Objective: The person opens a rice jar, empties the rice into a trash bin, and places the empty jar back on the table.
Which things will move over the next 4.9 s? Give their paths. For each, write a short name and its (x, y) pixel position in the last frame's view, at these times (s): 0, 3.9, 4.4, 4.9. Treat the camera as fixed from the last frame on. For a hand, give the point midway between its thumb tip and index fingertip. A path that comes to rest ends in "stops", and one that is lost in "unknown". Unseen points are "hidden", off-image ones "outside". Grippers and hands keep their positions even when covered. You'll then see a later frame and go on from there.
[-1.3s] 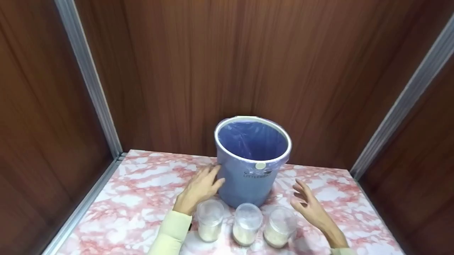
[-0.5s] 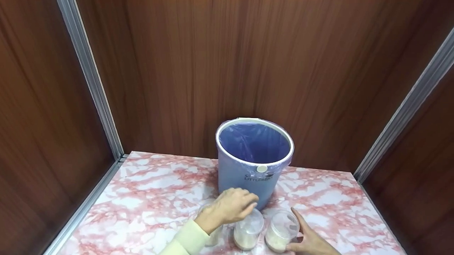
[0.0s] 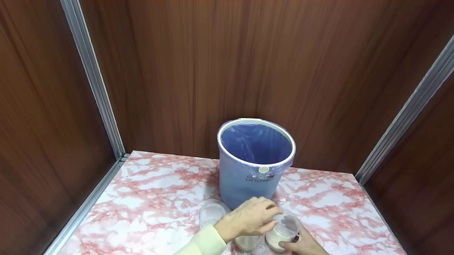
clear plastic rice jar: (282, 234) hidden hidden (301, 229)
clear round jar lid: (285, 223) hidden (290, 232) (230, 213)
left hand: (282, 214) (318, 254) (306, 236) (245, 212)

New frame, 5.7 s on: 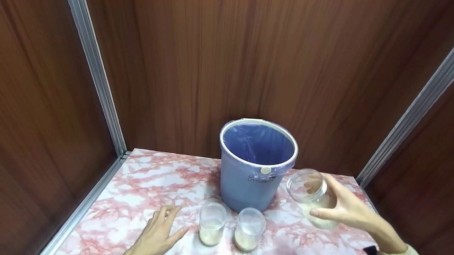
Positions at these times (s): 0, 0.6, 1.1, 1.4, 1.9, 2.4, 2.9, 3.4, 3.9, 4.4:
clear plastic rice jar: (314, 200) (312, 163) (302, 153) (303, 149) (304, 144) (301, 145) (299, 145) stops
clear round jar lid: (167, 223) (164, 234) hidden hidden hidden hidden hidden hidden hidden hidden
left hand: (189, 215) (182, 230) (181, 236) (181, 237) stops
right hand: (314, 190) (310, 157) (299, 152) (298, 146) (299, 143) (297, 144) (295, 145) (292, 147) stops

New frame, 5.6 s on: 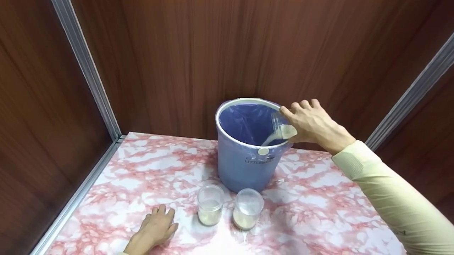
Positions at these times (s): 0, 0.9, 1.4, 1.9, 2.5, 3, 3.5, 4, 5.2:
clear plastic rice jar: (292, 124) (287, 120) (284, 116) (280, 122) (270, 120) (269, 119) (279, 114) (280, 113) (310, 141)
left hand: (180, 218) (180, 219) (180, 218) (180, 219) (180, 218) (179, 218) (179, 217) (179, 218) (196, 196)
right hand: (289, 126) (286, 120) (286, 116) (275, 125) (264, 127) (264, 125) (271, 119) (280, 116) (311, 140)

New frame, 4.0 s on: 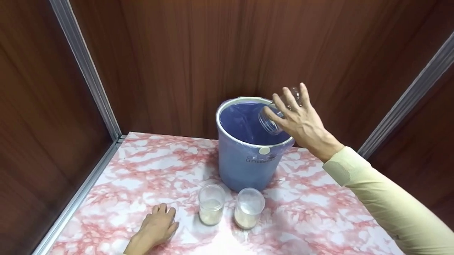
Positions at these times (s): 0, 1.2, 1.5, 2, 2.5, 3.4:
clear plastic rice jar: (281, 112) (312, 139) (310, 164) (305, 190) (301, 203) (301, 203)
left hand: (180, 218) (197, 196) (205, 196) (228, 197) (242, 200) (266, 202)
right hand: (281, 115) (312, 138) (312, 161) (308, 184) (305, 199) (306, 222)

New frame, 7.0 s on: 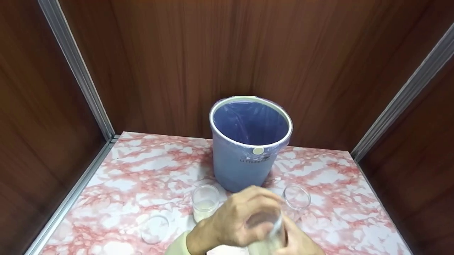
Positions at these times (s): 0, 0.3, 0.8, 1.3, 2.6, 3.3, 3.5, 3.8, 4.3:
clear plastic rice jar: (267, 236) (260, 212) hidden hidden (274, 212) (300, 191) (308, 180) (311, 174) (310, 149)
clear round jar lid: (263, 218) (257, 198) (269, 230) (260, 221) (215, 203) (163, 196) (155, 199) (143, 204) (132, 214)
left hand: (280, 214) (272, 192) (285, 240) (279, 225) (231, 196) (178, 190) (168, 192) (159, 195) (150, 204)
right hand: (272, 225) (259, 208) unknown

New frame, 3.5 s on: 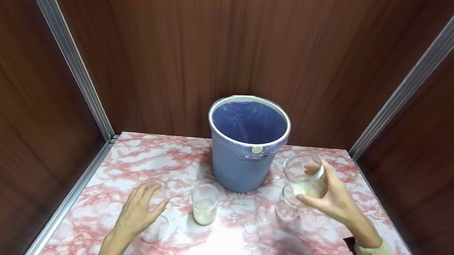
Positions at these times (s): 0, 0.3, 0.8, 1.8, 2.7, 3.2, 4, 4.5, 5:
clear plastic rice jar: (306, 178) (309, 172) (308, 147) (296, 129) (294, 127) (293, 127) (290, 126) (286, 126) (286, 125)
clear round jar lid: (155, 198) (143, 203) (132, 214) hidden hidden hidden hidden hidden hidden
left hand: (169, 191) (159, 194) (150, 203) (146, 215) stops
right hand: (307, 178) (313, 171) (310, 146) (300, 129) (294, 126) (292, 125) (287, 125) stops

